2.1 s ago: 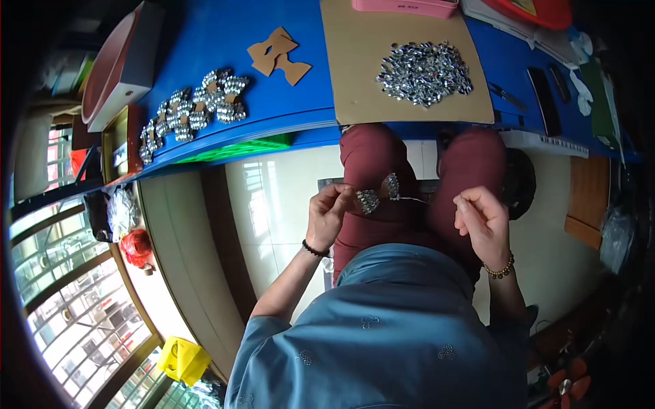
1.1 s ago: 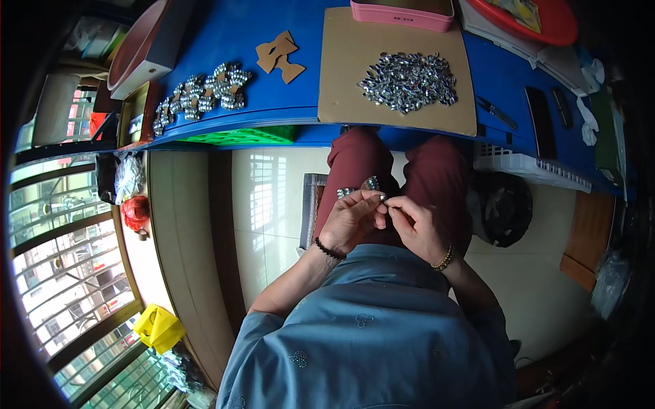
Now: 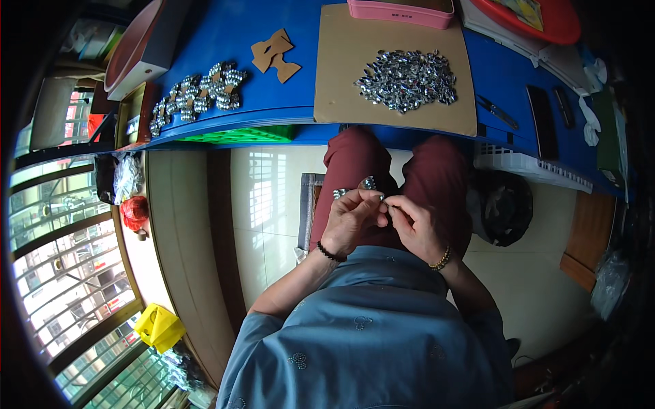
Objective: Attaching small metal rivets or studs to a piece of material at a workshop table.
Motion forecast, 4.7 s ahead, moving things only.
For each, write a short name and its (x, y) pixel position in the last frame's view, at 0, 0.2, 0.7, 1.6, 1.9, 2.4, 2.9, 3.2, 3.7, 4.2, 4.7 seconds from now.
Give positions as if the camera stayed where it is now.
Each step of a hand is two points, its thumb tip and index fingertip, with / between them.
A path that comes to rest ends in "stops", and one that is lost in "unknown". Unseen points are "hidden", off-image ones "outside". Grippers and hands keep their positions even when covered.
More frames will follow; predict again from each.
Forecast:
tan bow-shaped piece with silver rhinestones: (356, 188) (356, 189) (357, 193) (361, 189) (375, 187) (377, 188) (376, 189) (377, 194) (384, 209) (378, 204) (370, 194)
sewing needle with thread: (384, 201) (383, 203) (381, 207) (398, 263) (398, 192) hidden hidden hidden hidden (476, 194) (516, 153)
left hand: (372, 197)/(380, 196) (376, 201)/(384, 199) (381, 214)/(385, 212) (357, 193)/(362, 195) (378, 197)/(383, 197) (381, 202)/(387, 195) (379, 202)/(386, 195) (381, 202)/(387, 194) (381, 202)/(388, 187) (372, 195)/(376, 178) (367, 192)/(372, 198)
right hand: (394, 208)/(389, 202) (393, 207)/(391, 204) (387, 206)/(386, 201) (402, 268)/(403, 266) (410, 200)/(406, 193) (409, 203)/(404, 193) (410, 202)/(404, 191) (407, 199)/(405, 190) (401, 192)/(400, 183) (468, 193)/(463, 190) (517, 159)/(510, 160)

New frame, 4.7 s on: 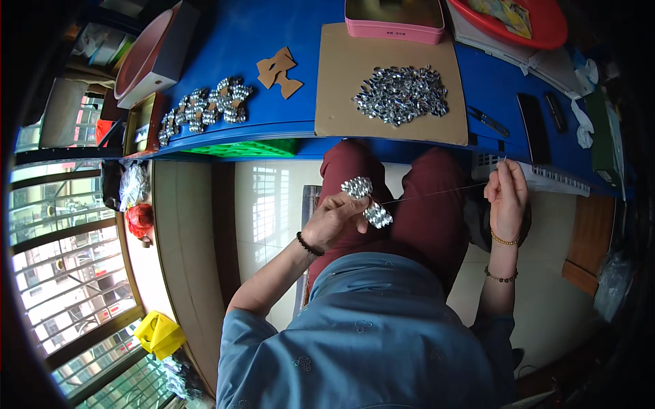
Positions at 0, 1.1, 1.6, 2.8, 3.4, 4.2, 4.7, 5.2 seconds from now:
tan bow-shaped piece with silver rhinestones: (367, 202) (387, 205) (380, 236) (380, 240) (391, 230) (385, 201) (384, 198) (365, 186)
left hand: (364, 201)/(369, 207) (392, 221)/(396, 211) (386, 236)/(388, 224) (381, 243)/(386, 231) (389, 240)/(396, 236) (397, 219)/(402, 211) (398, 217)/(402, 209) (370, 191)/(374, 192)
right hand: (505, 165)/(499, 167) (443, 205)/(441, 209) (412, 228)/(408, 223) (410, 230)/(404, 228) (409, 237)/(409, 241) (400, 223)/(399, 214) (402, 217)/(406, 210) (442, 238)/(446, 232)

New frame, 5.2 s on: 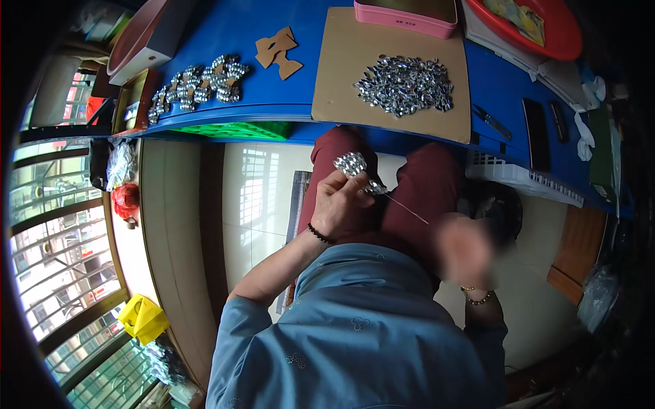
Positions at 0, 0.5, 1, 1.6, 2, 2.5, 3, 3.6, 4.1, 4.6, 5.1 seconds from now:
tan bow-shaped piece with silver rhinestones: (360, 175) (372, 180) (373, 179) (384, 189) (389, 198) (392, 203) (380, 200) (389, 235) (388, 238) (390, 241) (399, 231)
sewing needle with thread: hidden (390, 197) (392, 202) (394, 207) (397, 214) (401, 215) (476, 164) hidden hidden hidden hidden
left hand: (366, 181)/(369, 182) (378, 191)/(380, 188) (382, 192)/(379, 186) (384, 200)/(386, 190) (390, 213)/(393, 204) (389, 217)/(395, 211) (378, 218)/(383, 212) (383, 222)/(390, 221) (383, 229)/(388, 224) (388, 236)/(395, 226) (391, 240)/(399, 238)
right hand: (441, 237)/(445, 231) (399, 204)/(398, 201) (397, 200)/(397, 198) (417, 182)/(416, 180) (395, 199)/(392, 201) (400, 196)/(396, 199) (477, 163)/(472, 168) (414, 225)/(411, 221) (414, 231)/(410, 228) (415, 229)/(410, 228) (408, 239)/(413, 246)

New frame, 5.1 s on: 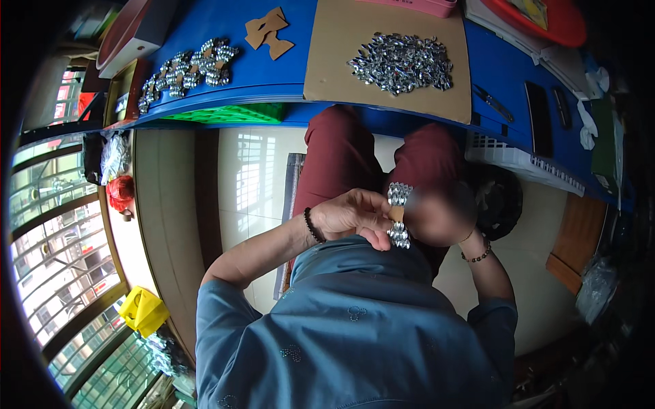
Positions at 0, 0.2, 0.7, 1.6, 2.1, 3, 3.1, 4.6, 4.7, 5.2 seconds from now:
tan bow-shaped piece with silver rhinestones: (397, 214) (396, 210) (393, 187) (376, 163) (375, 162) (390, 173) (395, 175) (404, 215) (401, 217) (394, 211)
sewing needle with thread: hidden hidden hidden (388, 178) (389, 176) (405, 180) (411, 185) (458, 161) (449, 167) (396, 204)
left hand: (388, 224)/(397, 221) (387, 221)/(396, 216) (391, 201)/(393, 193) (380, 180)/(376, 173) (380, 180)/(373, 172) (382, 192)/(383, 184) (383, 194)/(385, 185) (381, 212)/(392, 207) (380, 214)/(390, 208) (375, 214)/(386, 208)
right hand: (406, 222)/(412, 229) (402, 219)/(402, 220) (420, 197)/(417, 185) (395, 187)/(396, 182) (396, 184)/(395, 179) (457, 160)/(452, 165) (446, 162)/(441, 167) (464, 162)/(457, 164) (432, 185)/(425, 187) (408, 214)/(404, 207)

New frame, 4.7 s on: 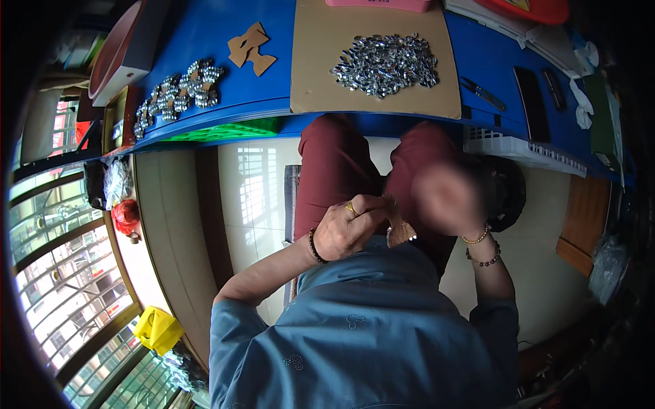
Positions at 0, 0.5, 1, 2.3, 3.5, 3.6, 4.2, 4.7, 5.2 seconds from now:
tan bow-shaped piece with silver rhinestones: (397, 222) (390, 216) (384, 213) (392, 203) (376, 220) (376, 220) (394, 216) (396, 195) (383, 189)
sewing needle with thread: (442, 166) (391, 209) (391, 208) hidden (377, 213) (378, 213) hidden hidden hidden
left hand: (376, 220)/(385, 214) (371, 221)/(381, 214) (364, 223)/(380, 215) (371, 207)/(377, 204) (360, 220)/(364, 216) (361, 219)/(365, 215) (376, 222)/(383, 220) (381, 205)/(385, 204) (376, 197)/(377, 195)
right hand: (426, 187)/(419, 189) (405, 218)/(399, 212) (403, 217)/(404, 214) (399, 210)/(394, 207) (397, 220)/(399, 220) (397, 220)/(399, 220) (400, 223)/(399, 225) (402, 210)/(395, 197) (391, 206)/(395, 200)

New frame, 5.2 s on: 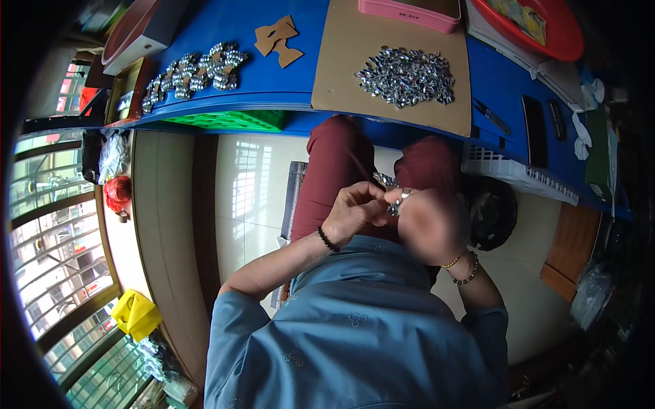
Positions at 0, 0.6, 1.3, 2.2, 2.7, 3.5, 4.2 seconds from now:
tan bow-shaped piece with silver rhinestones: (390, 194) (374, 172) (367, 175) (399, 207) (391, 202) (389, 218) (386, 219)
sewing needle with thread: hidden (382, 186) (380, 187) (398, 180) (463, 165) hidden hidden
left hand: (382, 201)/(384, 199) (373, 192)/(370, 186) (374, 195)/(374, 187) (387, 220)/(394, 211) (378, 215)/(383, 210) (373, 219)/(379, 213) (372, 219)/(379, 214)
right hand: (402, 209)/(406, 203) (392, 194)/(391, 191) (386, 190)/(386, 187) (400, 182)/(393, 180) (466, 163)/(461, 164) (405, 221)/(402, 216) (403, 222)/(399, 218)

